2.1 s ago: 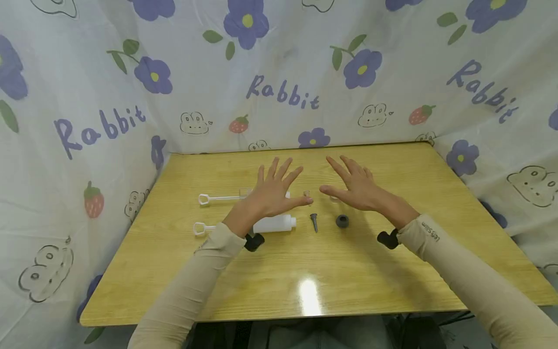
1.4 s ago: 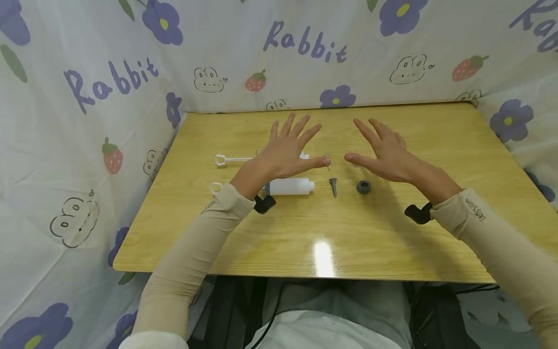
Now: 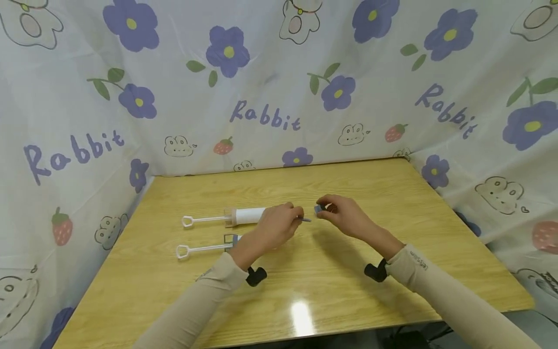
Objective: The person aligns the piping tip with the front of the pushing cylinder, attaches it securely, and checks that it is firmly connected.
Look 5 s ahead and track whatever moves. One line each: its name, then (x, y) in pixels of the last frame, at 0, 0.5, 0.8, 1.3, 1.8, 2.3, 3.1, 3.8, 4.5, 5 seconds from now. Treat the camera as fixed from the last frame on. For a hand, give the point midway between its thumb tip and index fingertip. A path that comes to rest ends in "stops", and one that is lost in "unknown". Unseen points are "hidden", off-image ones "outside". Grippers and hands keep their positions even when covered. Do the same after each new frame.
white piping syringe with grey collar: (236, 242) (236, 242) (236, 242) (236, 242) (236, 242) (236, 242) (236, 242) (253, 249) (243, 206) (261, 200)
grey piping tip: (303, 220) (280, 192) (290, 192) (294, 195) (294, 195) (295, 195) (305, 195) hidden hidden hidden
grey coupler ring: (319, 209) (318, 199) (310, 195) (303, 195) (300, 197) (299, 195) (301, 196) (307, 197) (314, 191) (297, 195)
left hand: (293, 220) (270, 192) (280, 193) (286, 196) (285, 195) (284, 194) (282, 201) (261, 246) (258, 201) (275, 197)
right hand: (308, 209) (308, 195) (301, 193) (294, 191) (290, 193) (289, 192) (292, 192) (298, 193) (304, 187) (288, 191)

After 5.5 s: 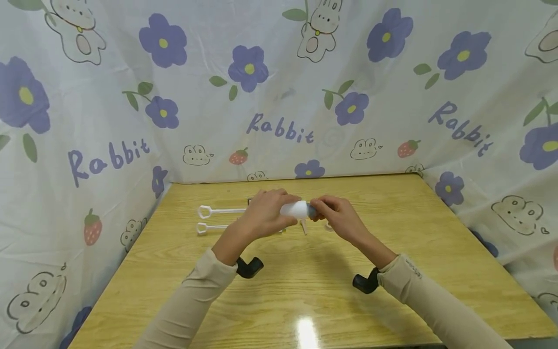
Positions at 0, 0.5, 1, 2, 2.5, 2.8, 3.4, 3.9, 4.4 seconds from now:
white piping syringe with grey collar: (282, 209) (282, 211) (280, 211) (282, 214) (267, 237) (265, 252) (256, 246) stops
grey piping tip: hidden hidden (318, 211) (319, 215) (302, 236) (295, 251) stops
grey coupler ring: (311, 210) (310, 210) (309, 211) (310, 214) (290, 236) (284, 251) stops
pink piping tip: (303, 228) (303, 228) (303, 228) (303, 228) (303, 228) (303, 228) (303, 228) (310, 221) (316, 215)
pink coupler ring: (329, 228) (329, 228) (329, 228) (329, 228) (329, 228) (329, 228) (329, 228) (327, 219) (330, 212)
left hand: (291, 209) (290, 211) (290, 212) (291, 214) (273, 238) (267, 251) (278, 230) (304, 224) (304, 216)
right hand: (302, 203) (301, 209) (298, 210) (300, 213) (305, 210) (305, 216) (313, 204) (317, 220) (318, 212)

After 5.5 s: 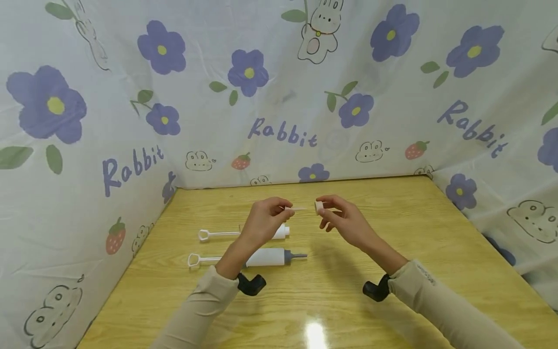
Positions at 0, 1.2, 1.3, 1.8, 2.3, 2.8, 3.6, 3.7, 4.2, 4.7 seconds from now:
white piping syringe with pink collar: (275, 234) (275, 234) (275, 234) (275, 234) (260, 226) (250, 201) (260, 204) (260, 205) (261, 209) (262, 212)
pink coupler ring: (319, 207) (304, 218) (303, 218) (308, 206) (307, 206) (321, 205) (305, 209) (305, 209) (303, 213) (304, 215)
left hand: (286, 209) (294, 218) (294, 217) (272, 211) (266, 229) (261, 203) (278, 210) (278, 211) (280, 213) (280, 215)
right hand: (308, 204) (293, 214) (293, 214) (297, 204) (298, 204) (310, 202) (294, 206) (293, 207) (294, 211) (292, 215)

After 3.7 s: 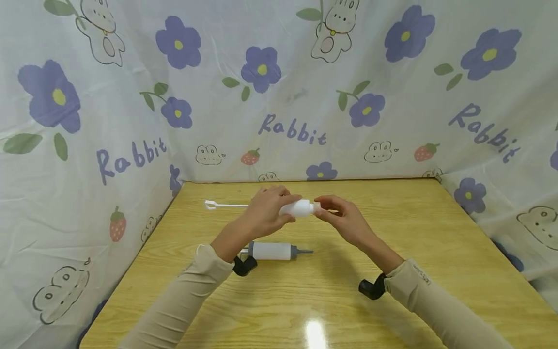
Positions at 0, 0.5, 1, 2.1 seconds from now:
white piping syringe with pink collar: (285, 207) (284, 213) (285, 220) (280, 219)

